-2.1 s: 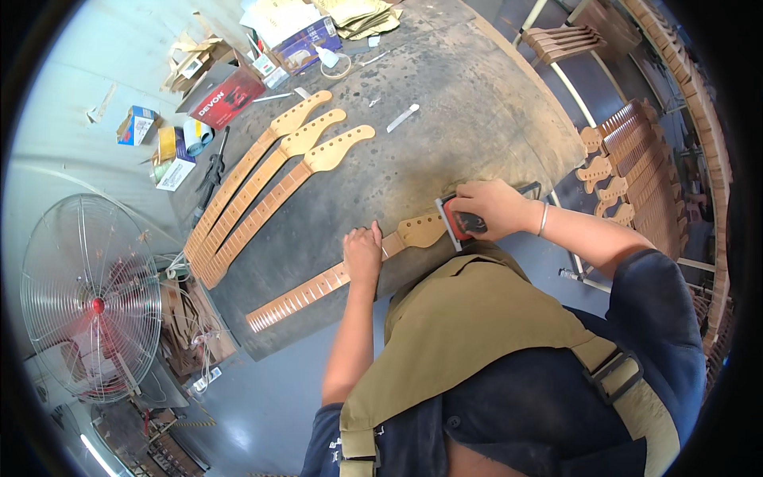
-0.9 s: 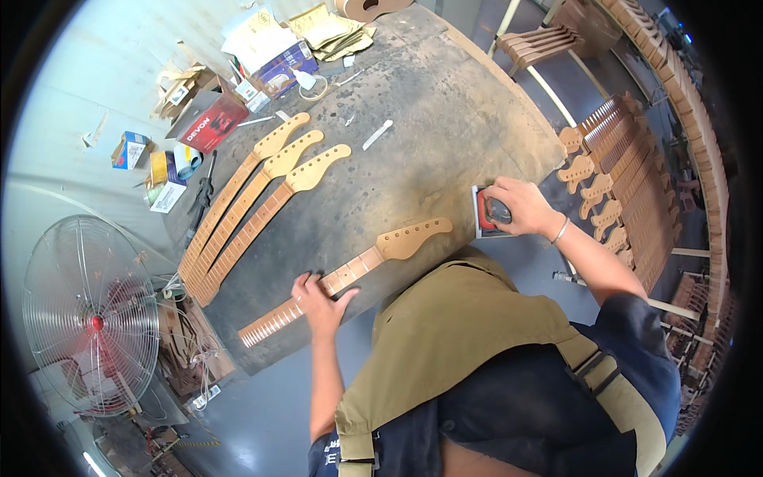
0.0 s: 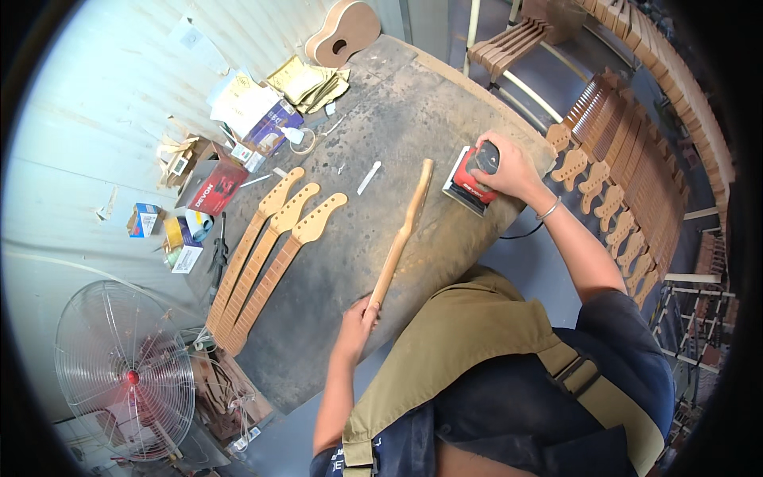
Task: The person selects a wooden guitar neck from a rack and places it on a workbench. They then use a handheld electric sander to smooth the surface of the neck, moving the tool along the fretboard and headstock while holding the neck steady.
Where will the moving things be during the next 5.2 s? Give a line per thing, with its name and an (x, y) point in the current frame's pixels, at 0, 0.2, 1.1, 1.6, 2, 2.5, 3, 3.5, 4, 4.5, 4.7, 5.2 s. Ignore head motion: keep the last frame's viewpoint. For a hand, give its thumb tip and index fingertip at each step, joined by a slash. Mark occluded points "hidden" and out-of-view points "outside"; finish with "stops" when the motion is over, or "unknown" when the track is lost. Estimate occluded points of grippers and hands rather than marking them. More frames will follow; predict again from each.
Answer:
wooden guitar neck: (391, 265) (393, 272) (402, 267) (402, 268) (403, 265) (406, 261) (407, 262) (406, 262) (409, 258) (405, 266) (406, 262) (398, 284)
red and black electric palm sander: (473, 178) (450, 174) (416, 202) (412, 222) (412, 199) (432, 153) (439, 151) (416, 159) (437, 145) (440, 167) (460, 130) (474, 169)
left hand: (379, 305)/(377, 298) (384, 285)/(392, 299) (396, 276)/(391, 296) (395, 277)/(391, 295) (395, 276)/(390, 296) (395, 276)/(389, 296) (397, 278)/(390, 297) (394, 279)/(390, 297) (398, 280)/(392, 296) (399, 282)/(393, 298) (403, 284)/(393, 297) (412, 280)/(401, 278)
right hand: (476, 170)/(482, 148) (450, 171)/(457, 150) (408, 198)/(407, 174) (405, 217)/(403, 191) (403, 195)/(402, 172) (422, 154)/(424, 131) (433, 149)/(436, 130) (407, 161)/(404, 139) (430, 143)/(428, 125) (439, 170)/(433, 147) (456, 128)/(453, 108) (476, 161)/(479, 128)

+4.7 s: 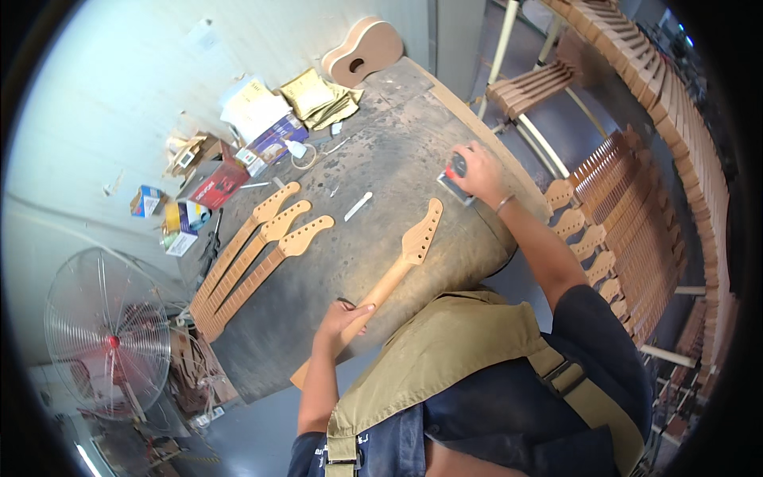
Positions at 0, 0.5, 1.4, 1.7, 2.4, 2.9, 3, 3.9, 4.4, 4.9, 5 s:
wooden guitar neck: (381, 291) (370, 310) (375, 322) (369, 322) (375, 329) (375, 325) (372, 322) (362, 320) (377, 316) (390, 314) (396, 313)
red and black electric palm sander: (459, 176) (459, 223) (440, 228) (405, 268) (407, 264) (459, 207) (467, 203) (453, 233) (438, 244) (478, 230) (492, 220)
left hand: (374, 312)/(363, 321) (383, 309)/(374, 305) (401, 293)/(402, 295) (396, 293)/(396, 297) (400, 302)/(399, 303) (400, 300)/(398, 302) (400, 298)/(396, 300) (397, 298)/(387, 296) (411, 280)/(405, 275) (411, 301)/(410, 296) (412, 303)/(411, 300)
right hand: (455, 174)/(457, 153) (463, 215)/(473, 183) (440, 222)/(448, 193) (414, 260)/(418, 226) (418, 260)/(406, 225) (457, 203)/(458, 172) (468, 198)/(470, 167) (459, 234)/(475, 206) (446, 239)/(448, 202) (482, 224)/(489, 188) (497, 210)/(502, 186)

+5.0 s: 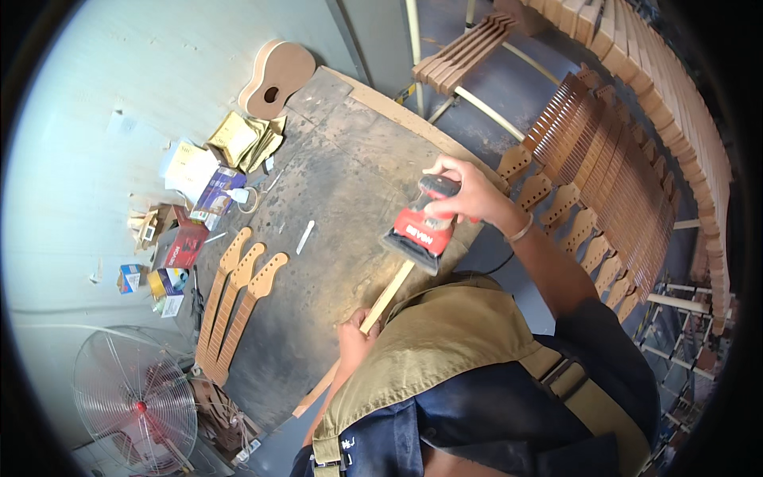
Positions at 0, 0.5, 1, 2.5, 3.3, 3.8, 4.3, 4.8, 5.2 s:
wooden guitar neck: (361, 333) (366, 329) (214, 295) (371, 269) (368, 267) (363, 269) (368, 265) stops
red and black electric palm sander: (424, 227) (441, 229) (454, 227) (411, 353) (399, 361) (394, 364) (409, 381) (407, 375) (414, 377)
left hand: (374, 320)/(374, 317) (378, 320)/(376, 313) (151, 285)/(172, 271) (376, 300)/(384, 298) (369, 300)/(380, 299) (364, 295)/(376, 294) (368, 288)/(379, 290) stops
right hand: (426, 216)/(429, 185) (443, 219)/(436, 185) (479, 206)/(460, 214) (423, 362)/(448, 344) (409, 368)/(435, 347) (410, 369)/(432, 348) (422, 392)/(446, 372) (418, 386)/(445, 366) (423, 390)/(450, 369)

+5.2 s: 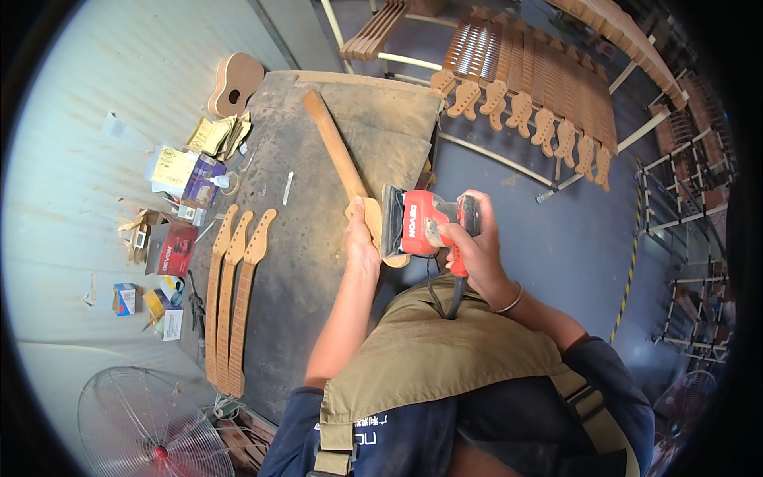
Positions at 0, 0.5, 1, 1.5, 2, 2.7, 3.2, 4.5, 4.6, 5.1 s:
wooden guitar neck: (351, 178) (349, 194) (349, 192) (348, 183) (356, 197) (349, 194) (348, 189) (343, 256) (343, 254) (346, 250)
red and black electric palm sander: (427, 222) (392, 200) (389, 206) (368, 204) (410, 246) (394, 210) (389, 207) (330, 286) (333, 294) (339, 293)
left hand: (357, 198)/(370, 201) (368, 230)/(379, 226) (366, 239)/(383, 235) (366, 236)/(380, 232) (366, 226)/(385, 226) (354, 227)/(386, 225) (354, 228)/(385, 229) (374, 325)/(365, 321) stops
right hand: (442, 227)/(456, 201) (406, 193)/(414, 171) (400, 197)/(408, 174) (380, 197)/(389, 170) (428, 245)/(438, 214) (406, 209)/(418, 179) (403, 210)/(415, 176) (347, 295)/(321, 265) (346, 297)/(319, 269) (358, 307)/(330, 278)

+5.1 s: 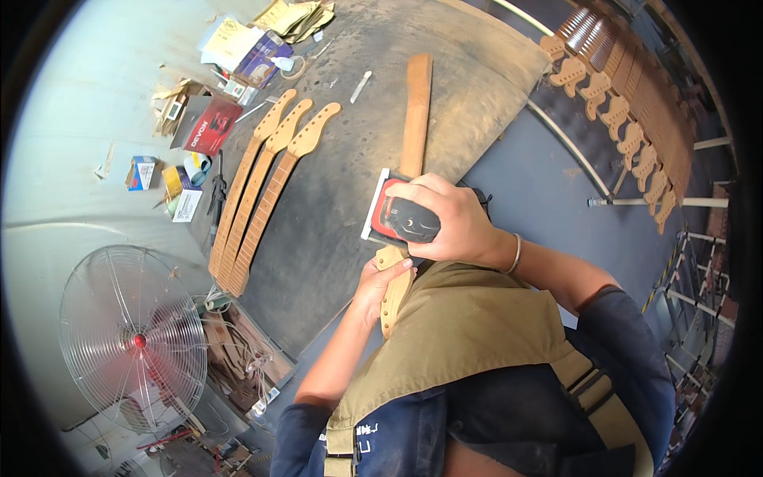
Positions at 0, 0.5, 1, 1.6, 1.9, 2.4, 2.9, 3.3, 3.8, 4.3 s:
wooden guitar neck: (410, 171) (409, 170) (406, 174) (409, 175) (405, 170) (402, 177) (426, 146) (436, 142) (435, 153) (438, 152)
red and black electric palm sander: (399, 215) (412, 219) (424, 219) (427, 217) (417, 209) (422, 180) (456, 174) (463, 185) (477, 197) (478, 193)
left hand: (410, 261)/(405, 253) (401, 261)/(400, 254) (394, 257)/(395, 257) (400, 260)/(402, 257) (405, 260)/(408, 256) (408, 264)/(414, 254) (431, 242)/(412, 231) (439, 238)/(419, 224) (443, 237)/(423, 222) (445, 235)/(425, 221)
right hand: (413, 238)/(396, 195) (423, 247)/(409, 202) (438, 243)/(427, 201) (440, 240)/(432, 196) (432, 226)/(415, 185) (437, 204)/(422, 160) (478, 177)/(492, 156) (483, 189)/(502, 165) (497, 207)/(518, 184) (499, 207)/(523, 182)

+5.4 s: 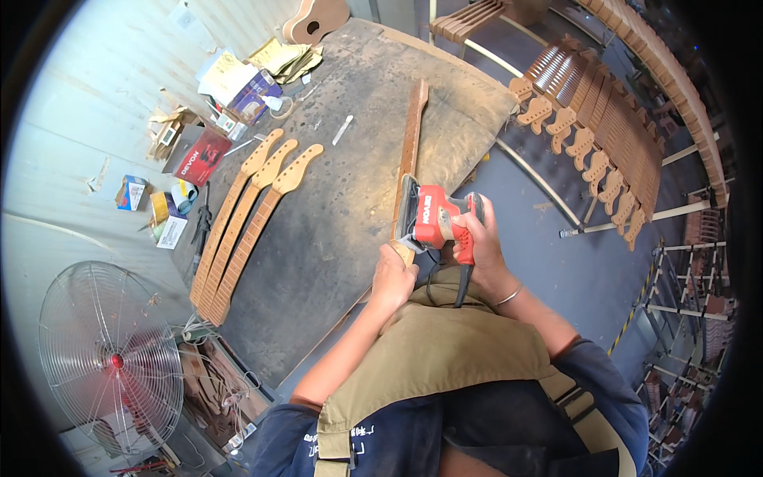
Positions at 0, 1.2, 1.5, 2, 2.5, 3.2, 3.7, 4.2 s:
wooden guitar neck: (404, 182) (394, 200) (392, 202) (379, 209) (381, 210) (373, 206) (386, 208) (390, 203)
red and black electric palm sander: (436, 216) (396, 237) (395, 238) (381, 252) (384, 249) (385, 234) (390, 227) (383, 230)
left hand: (413, 266)/(394, 255) (394, 297)/(387, 281) (391, 300)/(388, 284) (371, 302)/(381, 289) (377, 304)/(381, 287) (358, 299)/(370, 284) (388, 303)/(383, 286) (391, 304)/(378, 285)
right hand: (458, 216)/(465, 200) (410, 262)/(385, 228) (405, 268)/(379, 235) (391, 275)/(370, 240) (389, 275)/(371, 240) (397, 261)/(377, 222) (396, 245)/(372, 203) (387, 241)/(356, 202)

